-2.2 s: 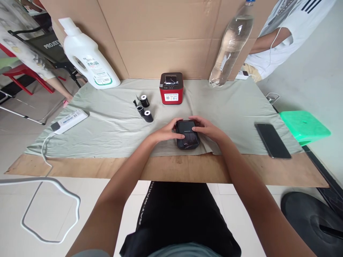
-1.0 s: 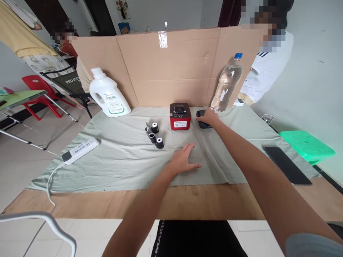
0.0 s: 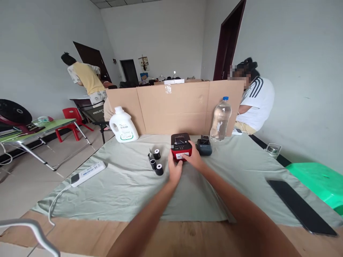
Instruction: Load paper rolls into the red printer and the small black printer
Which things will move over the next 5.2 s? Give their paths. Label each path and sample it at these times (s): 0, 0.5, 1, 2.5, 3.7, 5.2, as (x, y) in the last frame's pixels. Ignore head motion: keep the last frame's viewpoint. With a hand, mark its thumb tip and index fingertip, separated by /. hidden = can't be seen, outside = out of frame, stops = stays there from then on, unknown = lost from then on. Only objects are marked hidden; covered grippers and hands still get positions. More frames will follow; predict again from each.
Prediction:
red printer with black lid: (181, 146) (189, 169) (190, 171) stops
black paper roll: hidden hidden hidden hidden (191, 171) (169, 153)
right hand: (183, 154)/(188, 140) (190, 186)/(199, 168) (190, 186)/(199, 167) (190, 186)/(198, 167) (191, 186)/(196, 170) outside

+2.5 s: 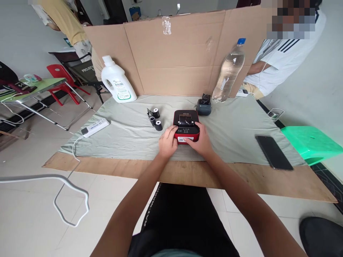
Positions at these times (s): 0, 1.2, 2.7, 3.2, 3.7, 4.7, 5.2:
black paper roll: hidden (188, 127) (165, 108) (174, 118) (174, 117) (172, 114) (174, 112)
left hand: (172, 139)/(178, 127) (180, 124)/(179, 112) (174, 109)/(167, 110) (176, 112)/(177, 112) unknown
right hand: (185, 138)/(194, 123) (186, 138)/(192, 125) (176, 188)/(172, 175) unknown

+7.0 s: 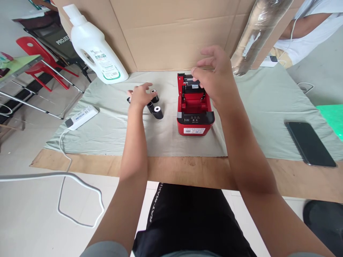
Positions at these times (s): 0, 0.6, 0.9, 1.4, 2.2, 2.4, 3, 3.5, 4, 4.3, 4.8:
black paper roll: (154, 96) (170, 70) (197, 76) (199, 85) (196, 103) (196, 103) (196, 103) hidden hidden hidden hidden
left hand: (154, 95)/(152, 88) (170, 79)/(169, 60) (191, 80)/(199, 68) (187, 87)/(187, 81) (195, 107)/(197, 107) (195, 108)/(201, 106) (201, 108)/(197, 111) (195, 115)/(195, 120) (186, 106)/(176, 107) (188, 110)/(175, 112) (179, 109)/(180, 111)
right hand: (193, 74)/(200, 56) (186, 65)/(192, 65) (187, 75)/(190, 72) (199, 91)/(192, 80) (201, 80)/(197, 74) (202, 78)/(199, 71) (209, 73)/(208, 69) (205, 86)/(208, 89) (197, 96)/(206, 103) (197, 97)/(203, 102) (201, 115)/(208, 97)

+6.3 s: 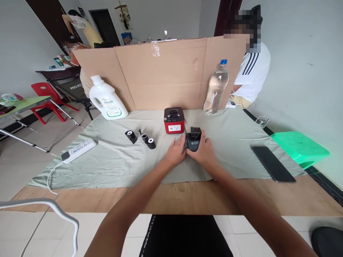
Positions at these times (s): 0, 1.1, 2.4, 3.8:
small black printer: (193, 141) (192, 149) (192, 152) (189, 151)
black paper roll: hidden hidden (191, 152) (179, 141)
left hand: (186, 151)/(185, 137) (180, 156)/(183, 149) (185, 156)/(192, 157) (176, 142)/(177, 141)
right hand: (188, 149)/(204, 130) (183, 157)/(197, 142) (209, 140)/(201, 135) (184, 144)/(182, 139)

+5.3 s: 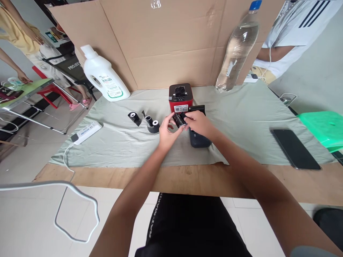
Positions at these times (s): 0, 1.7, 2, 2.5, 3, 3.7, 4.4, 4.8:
black paper roll: (155, 126) (157, 131) (179, 109) (184, 127) (184, 124) (197, 119) (196, 125) hidden
black paper roll: (180, 120) (157, 111) stops
left hand: (185, 125)/(175, 113) (189, 129)/(187, 123) (182, 131)/(182, 120) (185, 131)/(188, 122) (184, 128)/(181, 122) (194, 140)/(195, 133) (198, 146)/(197, 132) (196, 144)/(198, 132)
right hand: (184, 119)/(186, 125) (165, 131)/(162, 130) (184, 109)/(182, 113) (188, 129)/(188, 131) (187, 126)/(186, 127) (201, 120)/(197, 119) (200, 125)/(197, 123) (197, 119)/(195, 118)

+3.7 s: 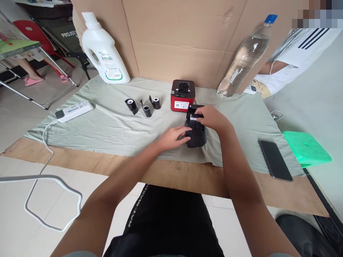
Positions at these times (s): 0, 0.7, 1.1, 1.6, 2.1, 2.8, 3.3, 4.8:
small black printer: (196, 131) (196, 131) (195, 131) (195, 132) (195, 132) (194, 131) (206, 98) (207, 96)
red printer with black lid: (183, 96) (183, 96) (183, 96) (183, 96) (183, 96) (183, 96) (183, 96) (186, 120)
black paper roll: (197, 118) (194, 124) hidden hidden hidden hidden hidden hidden
left hand: (189, 138)/(191, 131) (192, 144)/(193, 131) (190, 143)/(194, 131) (190, 143)/(194, 132) (190, 142)/(194, 140) (185, 136)/(185, 138) (188, 139)/(189, 140) (170, 132)/(174, 118)
right hand: (199, 120)/(195, 119) (197, 124)/(194, 123) (195, 119)/(194, 117) (199, 128)/(198, 126) (198, 127)/(202, 123) (185, 140)/(201, 135) (198, 107)/(212, 103) (185, 134)/(199, 114)

